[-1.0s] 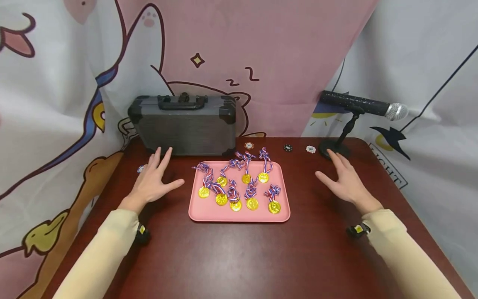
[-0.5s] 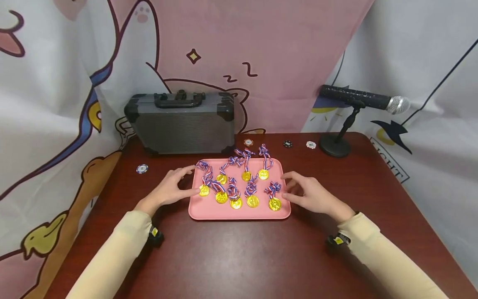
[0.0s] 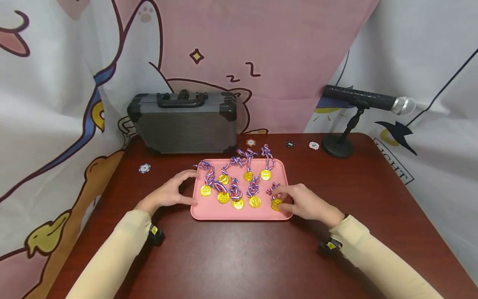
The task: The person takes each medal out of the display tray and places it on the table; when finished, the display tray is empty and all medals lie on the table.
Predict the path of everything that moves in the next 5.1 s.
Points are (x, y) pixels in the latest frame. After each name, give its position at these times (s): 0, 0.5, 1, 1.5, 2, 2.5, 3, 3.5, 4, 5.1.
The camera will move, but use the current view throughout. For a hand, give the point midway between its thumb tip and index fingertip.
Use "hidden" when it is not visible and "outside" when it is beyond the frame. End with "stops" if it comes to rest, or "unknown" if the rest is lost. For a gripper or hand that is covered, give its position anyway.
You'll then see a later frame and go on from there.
gold medal with striped ribbon: (276, 203) (299, 161) (297, 169) (292, 175) stops
gold medal with striped ribbon: (266, 174) (266, 174) (266, 174) (266, 174) (266, 174) (266, 175) (264, 175) (270, 171) (304, 145) (305, 176)
right hand: (280, 203) (306, 157) (304, 166) (299, 173) (293, 166) (269, 173) (269, 176) (274, 169) (312, 142) (311, 173)

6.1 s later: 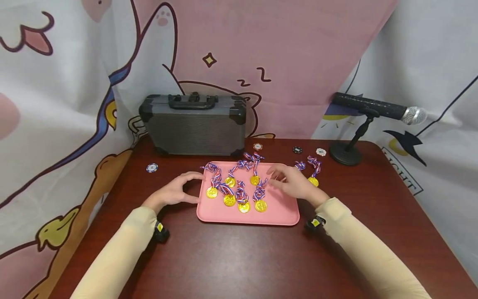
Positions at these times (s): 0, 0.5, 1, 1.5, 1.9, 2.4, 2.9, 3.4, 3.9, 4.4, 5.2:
gold medal with striped ribbon: (261, 206) (259, 205) (261, 205) (276, 197) (314, 163) (332, 170) (326, 180) stops
right hand: (274, 179) (261, 203) (262, 208) (276, 198) (319, 161) (338, 168) (332, 180) (331, 179) (296, 171) (260, 179) (263, 181)

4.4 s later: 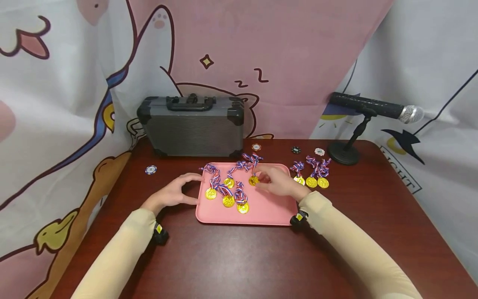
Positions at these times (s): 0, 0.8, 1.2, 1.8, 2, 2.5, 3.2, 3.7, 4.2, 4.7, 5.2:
gold medal with striped ribbon: (254, 180) (259, 180) (275, 172) (330, 154) (347, 148) (338, 176) (335, 184) stops
gold medal with striped ribbon: (243, 208) (243, 208) (243, 208) (243, 208) (243, 208) (243, 208) (243, 208) (243, 208) (243, 208) (247, 207) (263, 196)
right hand: (258, 180) (261, 182) (278, 172) (337, 152) (355, 146) (345, 175) (341, 178) (290, 177) (249, 200) (248, 205) (265, 195)

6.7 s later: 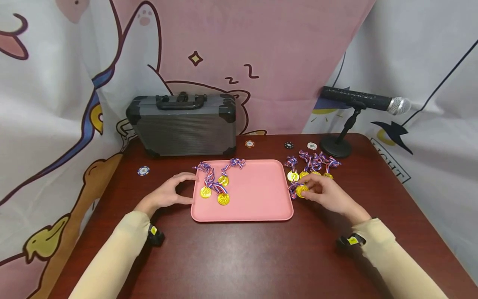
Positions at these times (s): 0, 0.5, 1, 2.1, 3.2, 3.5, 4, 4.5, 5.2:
gold medal with striped ribbon: (302, 191) (298, 203) stops
gold medal with striped ribbon: (223, 199) (223, 199) (223, 199) (223, 198) (258, 175) (288, 170) (316, 184) (311, 200) (312, 201)
right hand: (305, 189) (302, 200) (295, 186) (225, 199) (263, 173) (294, 168) (320, 182) (316, 199) (306, 184)

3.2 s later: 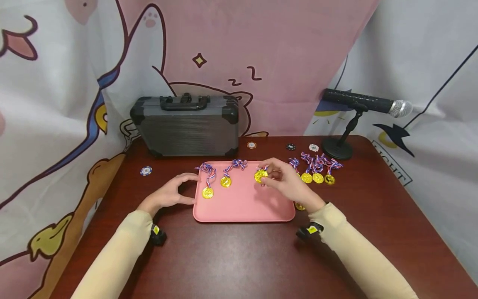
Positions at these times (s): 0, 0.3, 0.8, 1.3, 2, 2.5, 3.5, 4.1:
gold medal with striped ribbon: (261, 176) (290, 171) (318, 186) (313, 201) stops
gold medal with striped ribbon: (226, 181) (226, 181) (226, 181) (226, 181) (226, 181) (226, 181) (233, 184) (262, 175)
right hand: (265, 174) (296, 169) (322, 184) (317, 201) (308, 185) (253, 183) (234, 186) (265, 173)

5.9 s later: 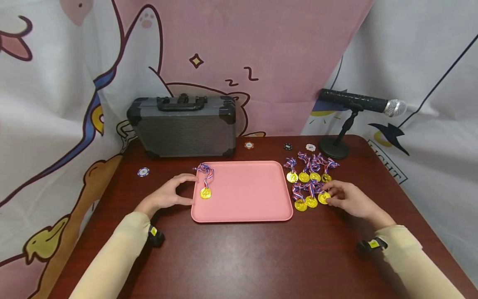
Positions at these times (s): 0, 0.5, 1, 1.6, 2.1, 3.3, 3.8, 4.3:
gold medal with striped ribbon: (205, 194) (205, 194) (205, 194) (205, 194) (205, 193) (234, 187) (279, 177) (334, 160)
right hand: (329, 196) (328, 201) (306, 184) (235, 185) (210, 192) (240, 185) (288, 174) (344, 158)

